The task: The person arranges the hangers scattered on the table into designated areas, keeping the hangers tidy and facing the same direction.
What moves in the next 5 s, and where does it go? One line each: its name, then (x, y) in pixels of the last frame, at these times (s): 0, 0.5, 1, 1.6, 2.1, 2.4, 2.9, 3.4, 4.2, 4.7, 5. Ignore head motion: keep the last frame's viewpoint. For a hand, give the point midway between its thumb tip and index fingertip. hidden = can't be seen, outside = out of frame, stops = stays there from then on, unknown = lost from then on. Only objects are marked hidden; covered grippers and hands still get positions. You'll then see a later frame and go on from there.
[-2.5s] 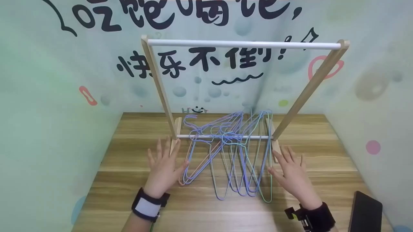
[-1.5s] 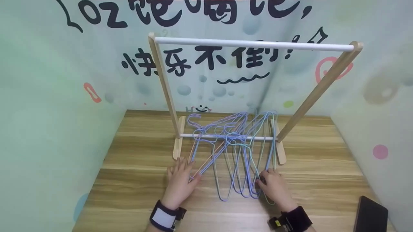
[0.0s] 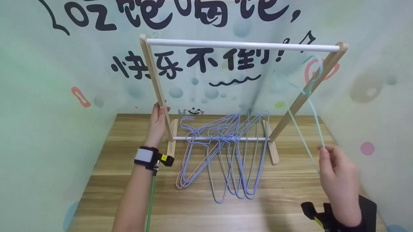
mint green hanger: (302, 116) (316, 104) (310, 110) (308, 106) (307, 107) (307, 108) stops
blue hanger: (250, 153) (250, 153) (250, 153) (250, 153) (250, 153) (250, 153) (250, 153) (250, 154) (259, 146) (278, 129) (286, 120)
right hand: (319, 144) (331, 128) (325, 130) (320, 134) (312, 147) (295, 157) (257, 168) (242, 178) (262, 165) (282, 165) (296, 164)

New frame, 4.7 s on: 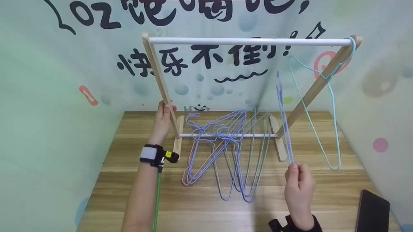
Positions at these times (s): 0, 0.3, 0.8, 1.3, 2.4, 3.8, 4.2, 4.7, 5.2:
blue hanger: (285, 126) (294, 117) (307, 102) (298, 106) stops
blue hanger: (249, 155) (249, 155) (249, 155) (249, 155) (249, 155) (249, 155) (250, 155) (254, 153) (266, 148)
right hand: (289, 163) (304, 161) (312, 144) (306, 143) (309, 142) (245, 178) (243, 189) (248, 186) (263, 175)

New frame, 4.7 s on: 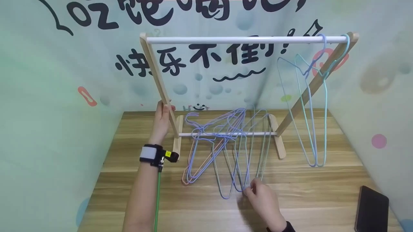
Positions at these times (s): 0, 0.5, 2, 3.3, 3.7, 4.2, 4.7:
blue hanger: (253, 151) (265, 145) (286, 112) (296, 104) (293, 104) (287, 107) (283, 110)
right hand: (248, 184) (262, 172) (296, 162) (305, 152) (301, 150) (294, 147) (289, 147)

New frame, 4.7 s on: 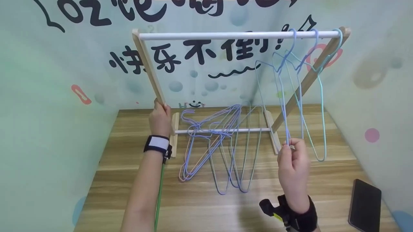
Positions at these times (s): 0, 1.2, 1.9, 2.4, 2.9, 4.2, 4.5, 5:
right hand: (283, 142) (275, 143) (273, 148) (272, 148) (274, 148) (241, 170) (240, 172) (238, 177)

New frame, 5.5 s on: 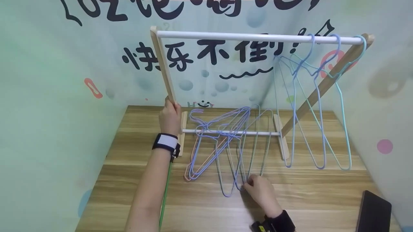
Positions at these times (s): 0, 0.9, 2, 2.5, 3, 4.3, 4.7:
light blue hanger: (252, 151) (257, 142) (259, 126) (271, 106) (266, 105) stops
right hand: (245, 180) (255, 169) (270, 169) (277, 155) (271, 148) (266, 147) (264, 149)

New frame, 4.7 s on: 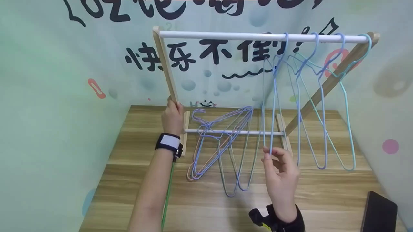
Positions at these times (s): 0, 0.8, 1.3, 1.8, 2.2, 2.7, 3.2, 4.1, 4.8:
gray-blue hanger: (244, 148) (244, 148) (244, 148) (244, 148) (244, 148) (244, 148) (244, 147) (242, 144) (243, 136)
right hand: (267, 150) (264, 159) (263, 161) (250, 160) (241, 162) (237, 166) (237, 170) (236, 166) (237, 164)

